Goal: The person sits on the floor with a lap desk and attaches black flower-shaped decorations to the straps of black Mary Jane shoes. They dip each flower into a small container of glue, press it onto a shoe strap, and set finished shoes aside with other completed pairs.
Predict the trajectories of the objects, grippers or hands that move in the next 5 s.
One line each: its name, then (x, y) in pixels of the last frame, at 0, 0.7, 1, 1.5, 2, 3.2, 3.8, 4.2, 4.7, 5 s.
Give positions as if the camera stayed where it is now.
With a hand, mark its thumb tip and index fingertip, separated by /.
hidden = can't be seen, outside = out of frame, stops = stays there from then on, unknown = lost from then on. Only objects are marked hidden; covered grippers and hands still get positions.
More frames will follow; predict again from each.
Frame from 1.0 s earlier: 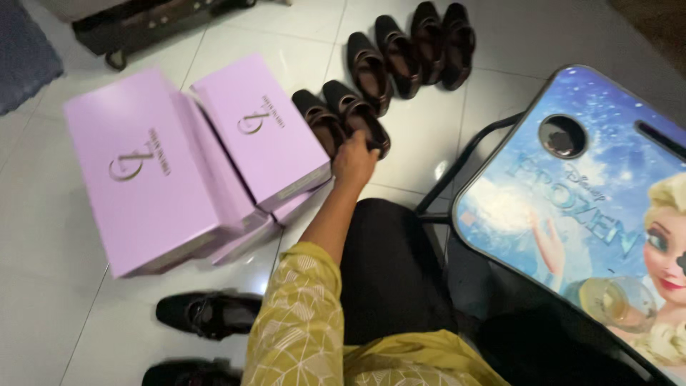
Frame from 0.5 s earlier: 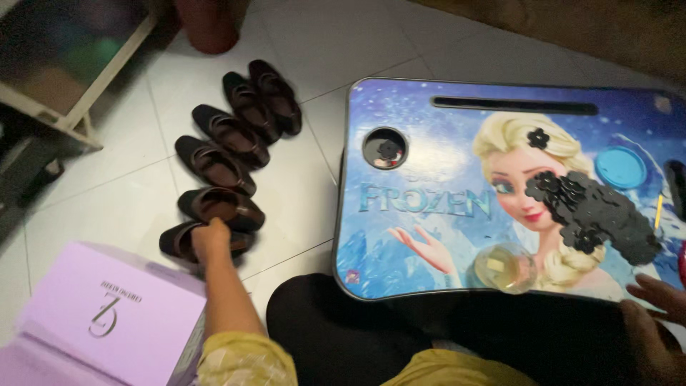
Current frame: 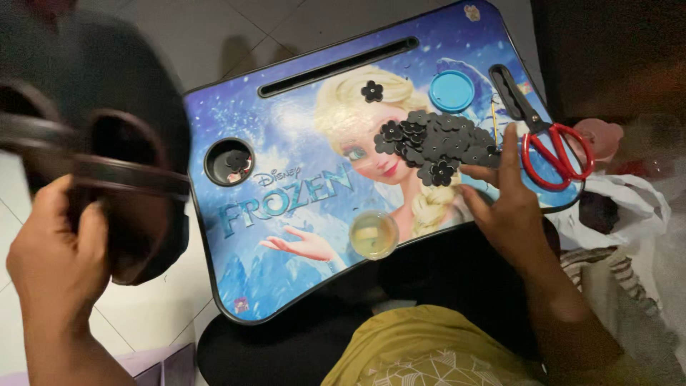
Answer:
black Mary Jane shoe with brown trim: (126, 161) (262, 183) stops
black Mary Jane shoe with brown trim: (27, 134) (240, 132) stops
black flower decoration: hidden (423, 195) (441, 193) (428, 198) (337, 211) (359, 264) (359, 268) (353, 267) (368, 281) (349, 240)
left hand: (101, 203)/(88, 178) (399, 209)/(386, 174) (403, 162)/(382, 122) (423, 201)/(416, 172) (333, 215)/(323, 196) (342, 269)/(316, 232) (344, 268)/(308, 230) (338, 267)/(304, 231) (350, 276)/(321, 231) (311, 242)/(286, 214)
right hand: (460, 191)/(522, 126) (438, 199)/(486, 130) (457, 200)/(513, 129) (452, 206)/(515, 142) (395, 262)/(393, 224) (394, 280)/(375, 263) (390, 277)/(365, 267) (387, 276)/(360, 275) (384, 267)/(373, 245) (371, 238)/(358, 191)

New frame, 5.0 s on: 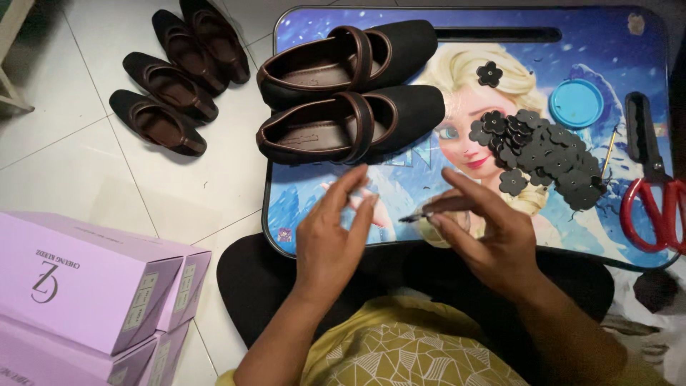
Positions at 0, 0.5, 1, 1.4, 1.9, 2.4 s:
black Mary Jane shoe with brown trim: (352, 125) (354, 140) (351, 136) (351, 133) (354, 134) (362, 143)
black flower decoration: (414, 217) (378, 179) (364, 177) (360, 173) (361, 162) (379, 167)
left hand: (376, 204)/(362, 167) (363, 174)/(352, 164) (330, 146)/(347, 138) (348, 155)/(349, 140) (365, 162)/(347, 137) (374, 155)/(361, 153)
right hand: (436, 223)/(446, 171) (399, 179)/(409, 106) (384, 176)/(387, 102) (381, 171)/(388, 97) (381, 173)/(400, 93) (467, 199)/(505, 125)

